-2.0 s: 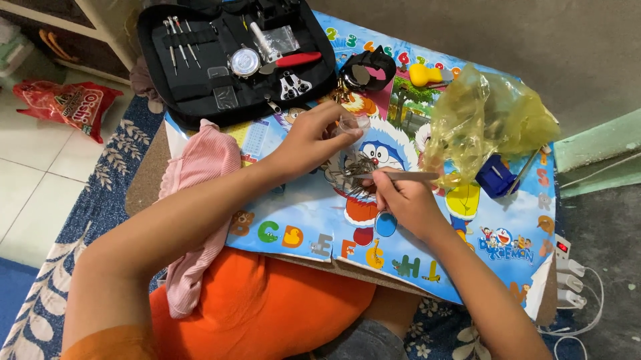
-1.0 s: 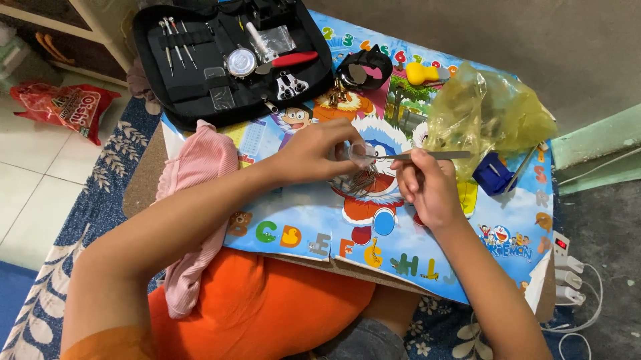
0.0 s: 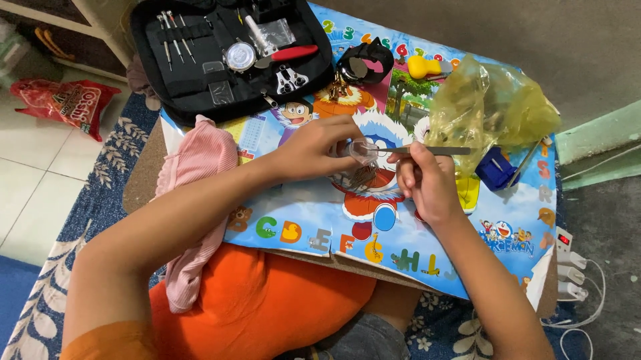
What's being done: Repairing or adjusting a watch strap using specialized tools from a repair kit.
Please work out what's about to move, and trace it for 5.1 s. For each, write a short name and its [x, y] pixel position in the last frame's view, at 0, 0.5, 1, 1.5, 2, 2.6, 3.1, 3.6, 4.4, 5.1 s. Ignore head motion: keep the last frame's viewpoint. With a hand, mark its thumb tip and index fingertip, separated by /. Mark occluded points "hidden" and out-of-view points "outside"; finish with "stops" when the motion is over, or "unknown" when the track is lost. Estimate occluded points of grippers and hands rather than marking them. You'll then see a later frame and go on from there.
metal tweezers: [421, 151] [421, 151] [419, 149] [418, 150] [426, 159] [408, 182] [405, 177] [401, 189] [405, 178] [421, 162]
small clear plastic vial: [361, 151] [360, 151] [358, 151] [358, 151] [354, 141] [349, 126] [353, 129] [353, 131] [352, 136] [354, 142]
left hand: [360, 161]/[359, 149] [361, 161]/[358, 150] [362, 162]/[359, 152] [362, 161]/[358, 153] [360, 145]/[356, 141] [359, 136]/[354, 127] [361, 139]/[354, 132] [360, 140]/[355, 134] [360, 145]/[355, 139] [360, 152]/[356, 144]
right hand: [416, 144]/[391, 159] [417, 144]/[390, 160] [420, 142]/[389, 159] [422, 142]/[388, 161] [418, 153]/[395, 172] [388, 181]/[382, 183] [385, 179]/[382, 187] [376, 182]/[386, 193] [383, 177]/[386, 199] [400, 163]/[395, 185]

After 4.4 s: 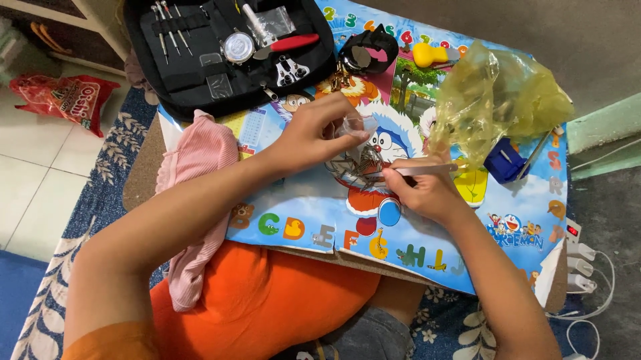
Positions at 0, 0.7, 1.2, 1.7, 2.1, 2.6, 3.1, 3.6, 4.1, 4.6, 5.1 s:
metal tweezers: [411, 171] [427, 154] [461, 139] [436, 159] [430, 165] [431, 169] [426, 171] [424, 171] [427, 174] [440, 174] [426, 170]
small clear plastic vial: [356, 128] [358, 135] [362, 140] [361, 158] [363, 159] [364, 161] [365, 163] [365, 164] [366, 167] [363, 153] [357, 141]
left hand: [364, 137]/[359, 132] [364, 145]/[360, 136] [367, 153]/[362, 146] [370, 171]/[364, 158] [371, 167]/[367, 158] [369, 167]/[368, 156] [368, 169]/[367, 158] [368, 170]/[367, 159] [368, 171]/[360, 164] [360, 156]/[359, 155] [361, 146]/[356, 143]
right hand: [388, 170]/[391, 193] [406, 156]/[401, 178] [445, 135]/[431, 158] [420, 155]/[402, 167] [410, 162]/[396, 176] [408, 163]/[397, 182] [400, 166]/[393, 186] [399, 168]/[392, 190] [400, 167]/[401, 194] [411, 161]/[428, 186] [402, 156]/[426, 186]

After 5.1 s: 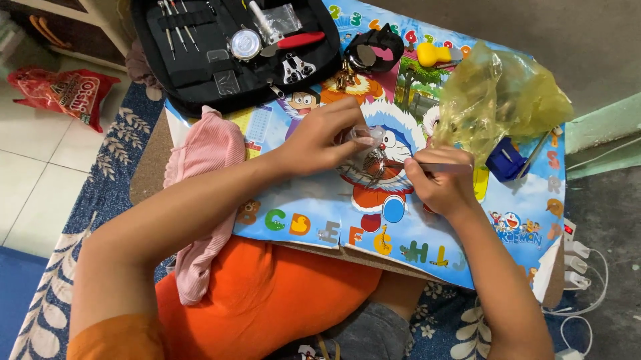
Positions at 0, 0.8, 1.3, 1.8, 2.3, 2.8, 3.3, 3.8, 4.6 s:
metal tweezers: [431, 166] [422, 171] [434, 164] [473, 169] [451, 193] [428, 209] [413, 209] [429, 207] [430, 168]
small clear plastic vial: [364, 137] [366, 136] [366, 138] [370, 151] [372, 157] [373, 164] [374, 168] [370, 166] [364, 132]
left hand: [367, 142]/[362, 139] [371, 143]/[365, 138] [373, 146]/[365, 141] [373, 159]/[366, 151] [369, 159]/[367, 153] [370, 165]/[369, 157] [368, 169]/[371, 162] [363, 163]/[370, 159] [370, 136]/[363, 135]
right hand: [407, 152]/[430, 182] [402, 157]/[426, 182] [414, 149]/[425, 184] [452, 150]/[441, 177] [429, 174]/[427, 192] [407, 193]/[424, 203] [393, 193]/[411, 201] [404, 190]/[416, 199] [408, 151]/[432, 176]

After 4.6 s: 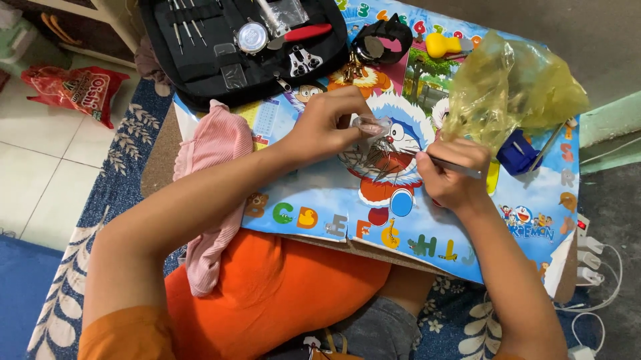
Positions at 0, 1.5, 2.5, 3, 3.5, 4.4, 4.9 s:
metal tweezers: [439, 163] [458, 153] [448, 183] stops
small clear plastic vial: [372, 126] [375, 132] [376, 165] [375, 166] [376, 164] stops
left hand: [378, 131]/[370, 129] [381, 140]/[375, 137] [380, 173]/[378, 165] stops
right hand: [416, 146]/[440, 170] [435, 147]/[436, 182] [421, 169]/[423, 199] [415, 172]/[427, 195] [416, 170]/[428, 193] [424, 171]/[428, 198] [421, 167]/[426, 195]

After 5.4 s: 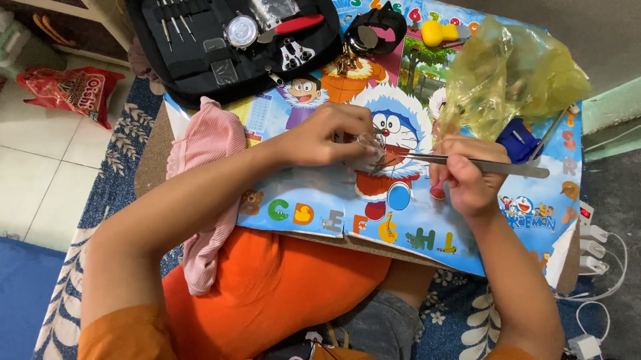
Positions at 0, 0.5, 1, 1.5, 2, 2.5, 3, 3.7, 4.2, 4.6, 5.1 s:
metal tweezers: [471, 163] [482, 165] [465, 162] [434, 168] [437, 168] [434, 168] [485, 135] [476, 164] [446, 169] [445, 168] [438, 170]
small clear plastic vial: [368, 147] [376, 144] [378, 141] [375, 136] [377, 134] [377, 134] [376, 145] stops
left hand: [375, 149]/[368, 159] [377, 153]/[380, 149] [380, 157]/[386, 142] [380, 156]/[381, 139] [380, 154]/[381, 138] [379, 153]/[378, 140] [376, 165]/[376, 150] [378, 156]/[379, 148] stops
right hand: [451, 154]/[447, 182] [457, 156]/[456, 180] [429, 157]/[449, 171] [405, 159]/[434, 178] [408, 164]/[429, 175] [411, 156]/[427, 178] [470, 129]/[448, 155] [441, 167]/[443, 184] [415, 168]/[424, 176] [419, 172]/[435, 180] [414, 166]/[416, 176]

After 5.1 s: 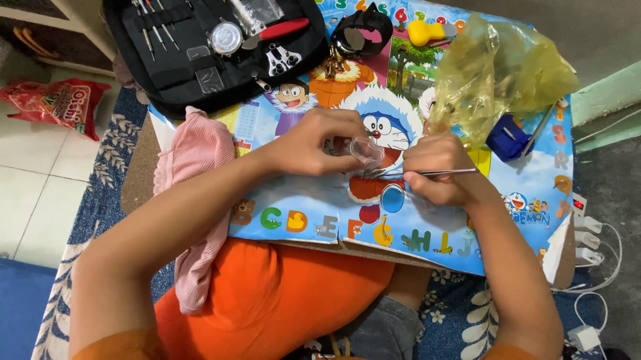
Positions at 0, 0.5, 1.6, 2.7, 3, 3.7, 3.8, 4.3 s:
metal tweezers: [429, 173] [441, 146] [445, 164] [399, 186] [428, 165] [427, 152] [426, 154] [447, 164]
small clear plastic vial: [365, 152] [366, 152] [361, 141] [340, 104] [345, 112] [359, 149] [361, 148] [338, 103]
left hand: [367, 163]/[367, 157] [366, 165]/[367, 157] [362, 148]/[365, 147] [347, 110]/[344, 112] [353, 125]/[350, 118] [364, 161]/[363, 148] [365, 159]/[363, 149] [351, 112]/[334, 117]
right hand: [404, 170]/[407, 180] [423, 148]/[415, 175] [418, 174]/[409, 189] [373, 171]/[387, 190] [409, 163]/[410, 194] [410, 145]/[396, 173] [406, 146]/[393, 173] [413, 151]/[418, 167]

